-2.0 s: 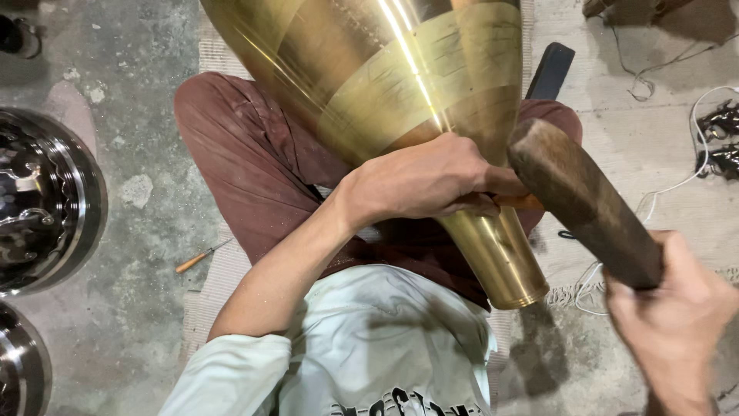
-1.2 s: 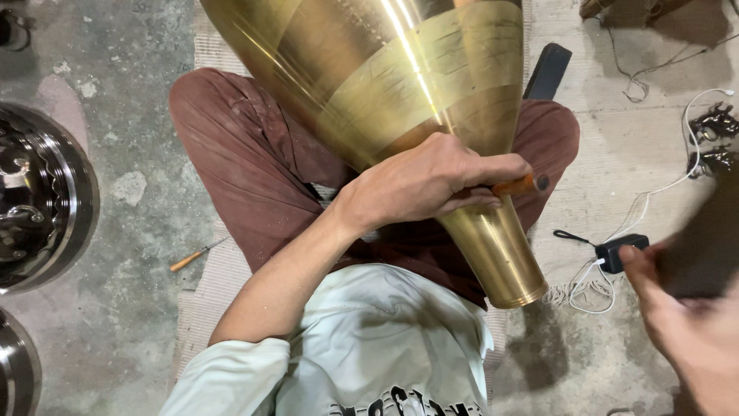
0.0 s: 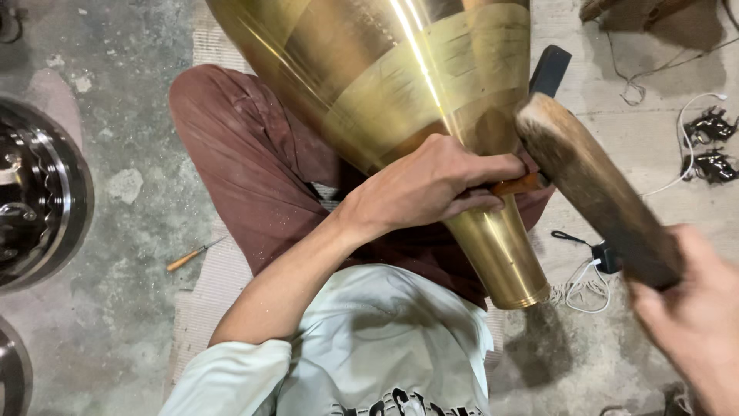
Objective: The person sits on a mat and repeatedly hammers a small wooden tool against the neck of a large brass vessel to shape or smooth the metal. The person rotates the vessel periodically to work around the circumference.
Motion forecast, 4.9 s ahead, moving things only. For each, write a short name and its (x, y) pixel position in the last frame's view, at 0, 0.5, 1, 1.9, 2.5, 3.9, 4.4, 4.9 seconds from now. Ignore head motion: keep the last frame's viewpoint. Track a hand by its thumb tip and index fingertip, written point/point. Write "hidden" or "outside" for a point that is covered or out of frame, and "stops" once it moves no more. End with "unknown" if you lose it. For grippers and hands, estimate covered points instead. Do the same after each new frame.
dark wooden mallet stick: (603, 194) (649, 247) (671, 270) (636, 220) (713, 266) (617, 234) (703, 255) (663, 246)
small chisel with orange wooden handle: (515, 185) (511, 198) (516, 206) (506, 198) (500, 194) (492, 200) (490, 205) (483, 203)
left hand: (503, 208)/(528, 176) (490, 210)/(532, 190) (486, 206)/(534, 193) (491, 209)/(522, 191) (487, 212)/(511, 186) (485, 214)/(508, 200) (469, 214)/(500, 199) (468, 218)/(494, 197)
right hand: (637, 275)/(644, 262) (617, 297)/(638, 280) (611, 258)/(623, 264) (641, 260)/(657, 259) (633, 265)/(644, 259) (622, 279)/(647, 280) (638, 264)/(659, 269) (652, 285)/(663, 274)

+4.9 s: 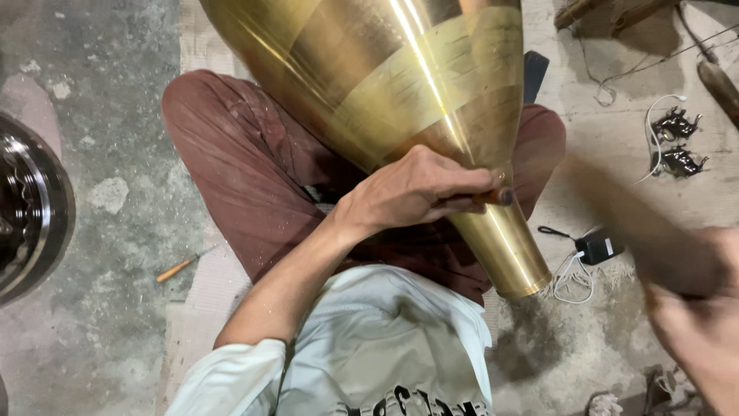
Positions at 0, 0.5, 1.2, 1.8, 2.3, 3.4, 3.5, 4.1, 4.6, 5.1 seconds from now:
large brass vessel: (395, 79) (395, 79) (395, 79) (395, 79) (395, 79) outside outside outside outside (417, 16)
dark wooden mallet stick: (652, 231) (588, 222) (574, 247) (653, 291) (659, 239) hidden hidden hidden hidden hidden
small chisel with orange wooden handle: (490, 196) hidden hidden (483, 214) (312, 60) hidden hidden hidden hidden (440, 49)
left hand: (475, 212)/(500, 190) (476, 204)/(493, 186) (453, 209)/(461, 201) (457, 217)/(498, 206) (334, 68)/(337, 61) outside outside outside outside (423, 79)/(425, 79)
right hand: (645, 269)/(654, 258) (635, 281)/(644, 254) (621, 272)/(640, 263) (617, 279)/(643, 274) (589, 256)/(602, 262) (472, 292)/(507, 234) (463, 289)/(501, 226) (498, 274)/(501, 192) (498, 286)/(466, 221) (496, 278)/(459, 226)

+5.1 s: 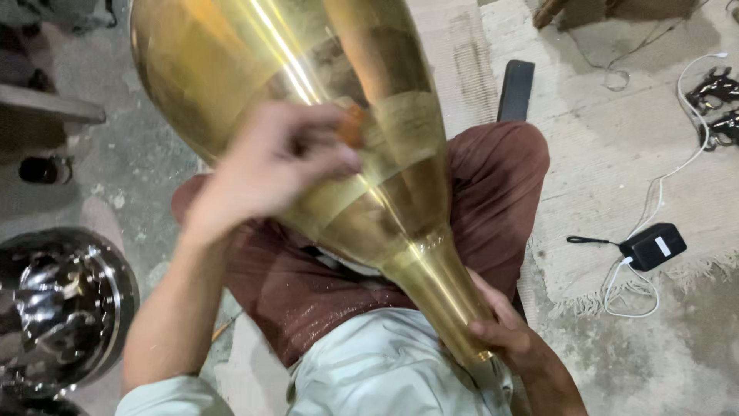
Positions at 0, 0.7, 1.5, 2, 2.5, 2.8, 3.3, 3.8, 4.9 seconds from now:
large brass vessel: (312, 116) (325, 153) stops
dark wooden mallet stick: hidden (519, 302) (620, 255) (626, 216) (653, 201) (661, 188) (618, 249) (657, 294) (592, 262)
small chisel with orange wooden handle: (350, 129) (460, 205) (458, 220) (468, 226) (464, 223) (461, 222) (459, 223) (454, 229) (460, 234)
left hand: (339, 159)/(347, 155) (459, 236)/(452, 211) (451, 242)/(467, 203) (453, 248)/(478, 218) (451, 247)/(467, 216) (450, 248)/(467, 217) (446, 247)/(457, 219) (447, 251)/(459, 222) (448, 255)/(457, 228)
right hand: (470, 324)/(446, 265) (508, 305)/(529, 287) (544, 313)/(557, 310) (574, 278)/(603, 265) (603, 263)/(623, 260) (617, 270)/(630, 256) (613, 291)/(617, 266) (592, 301)/(613, 292) (579, 314)/(602, 302)

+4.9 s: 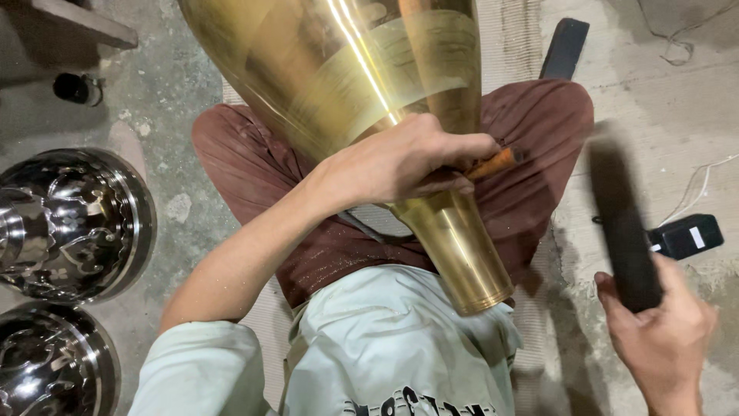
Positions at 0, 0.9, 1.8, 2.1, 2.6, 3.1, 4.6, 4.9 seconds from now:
dark wooden mallet stick: (624, 225) (653, 197) (722, 234) (646, 216) (629, 200) (723, 169) (632, 224) (704, 223)
small chisel with orange wooden handle: (490, 165) (479, 163) (467, 157) (468, 163) (470, 162) (474, 162) (482, 173) (476, 175)
left hand: (474, 187)/(488, 158) (464, 189)/(476, 154) (459, 186)/(462, 154) (460, 189)/(459, 162) (464, 185)/(467, 157) (466, 187)/(482, 155) (467, 190)/(495, 161) (458, 196)/(477, 166)
right hand: (600, 279)/(628, 268) (668, 262)/(675, 237) (660, 267)/(673, 277) (666, 267)/(686, 241) (665, 253)/(686, 233) (658, 262)/(677, 244) (622, 288)/(653, 274) (622, 277)/(659, 257)

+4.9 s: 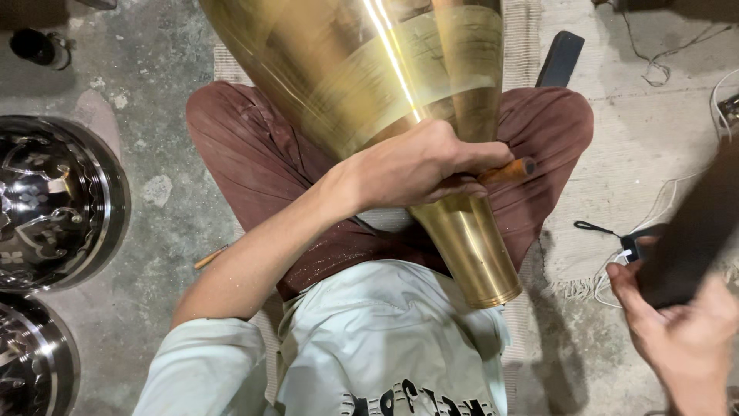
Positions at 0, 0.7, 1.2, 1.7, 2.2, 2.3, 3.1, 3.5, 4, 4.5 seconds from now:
dark wooden mallet stick: (695, 231) (724, 205) (688, 207) (712, 258) (652, 253) (676, 297) (667, 238) (629, 222) (625, 210) (678, 240)
small chisel with orange wooden handle: (503, 173) (495, 163) (489, 164) (490, 168) (501, 190) (501, 193) (492, 174) (486, 179) (477, 174) (467, 172)
left hand: (485, 193)/(505, 164) (484, 188)/(493, 156) (477, 189)/(488, 157) (480, 189)/(501, 160) (478, 205)/(512, 178) (474, 205)/(514, 182) (478, 192)/(504, 161) (472, 195)/(499, 173) (473, 193)/(483, 165) (465, 194)/(470, 167)
right hand: (617, 279)/(652, 261) (671, 256)/(678, 253) (660, 276)/(669, 238) (650, 276)/(664, 261) (625, 288)/(644, 285) (612, 286)/(633, 290) (632, 297)/(668, 301) (648, 279)/(679, 257) (668, 270)/(695, 251) (665, 273)/(688, 261)

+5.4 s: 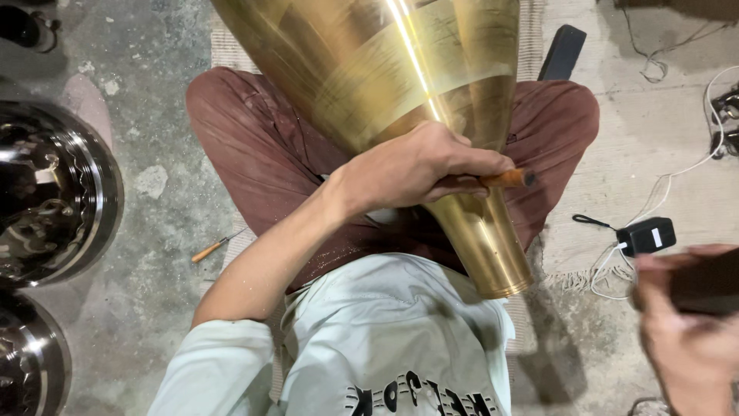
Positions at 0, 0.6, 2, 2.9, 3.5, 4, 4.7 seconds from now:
dark wooden mallet stick: (702, 282) (595, 241) (684, 211) (681, 232) (595, 238) (587, 232) (602, 221)
small chisel with orange wooden handle: (502, 179) (503, 191) (479, 167) (474, 175) (478, 191) (483, 190) (461, 180)
left hand: (477, 187)/(519, 167) (479, 200)/(517, 193) (474, 190)/(488, 157) (463, 185)/(491, 153) (437, 199)/(498, 177) (450, 201)/(498, 183) (460, 196)/(463, 174)
right hand: (644, 278)/(660, 282) (639, 283)/(657, 274) (661, 273)/(682, 235) (653, 279)/(671, 249) (649, 283)/(663, 272) (631, 290)/(650, 269) (652, 279)/(681, 251)

